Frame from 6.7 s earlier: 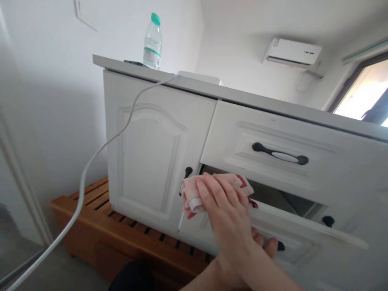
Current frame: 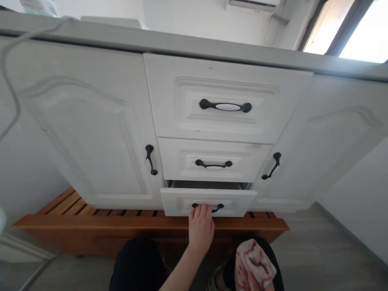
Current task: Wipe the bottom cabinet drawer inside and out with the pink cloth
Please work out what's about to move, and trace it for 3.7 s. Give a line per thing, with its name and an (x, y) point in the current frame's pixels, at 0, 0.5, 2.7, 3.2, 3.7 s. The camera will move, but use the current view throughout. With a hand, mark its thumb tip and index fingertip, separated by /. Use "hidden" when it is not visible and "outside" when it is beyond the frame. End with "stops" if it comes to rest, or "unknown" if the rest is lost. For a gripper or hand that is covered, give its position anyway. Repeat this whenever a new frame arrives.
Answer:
pink cloth: (233, 246) (231, 221) (182, 197) (186, 186) hidden
white drawer with black handle: (209, 202) (209, 217) hidden (202, 234) (202, 233)
left hand: (208, 218)/(211, 209) (221, 256)/(222, 247) unknown

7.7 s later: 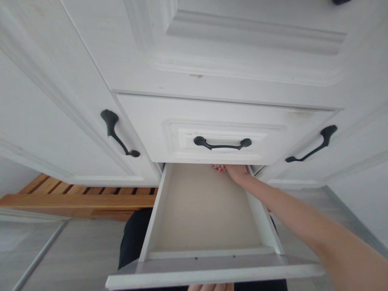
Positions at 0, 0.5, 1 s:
pink cloth: hidden (231, 235) (156, 231)

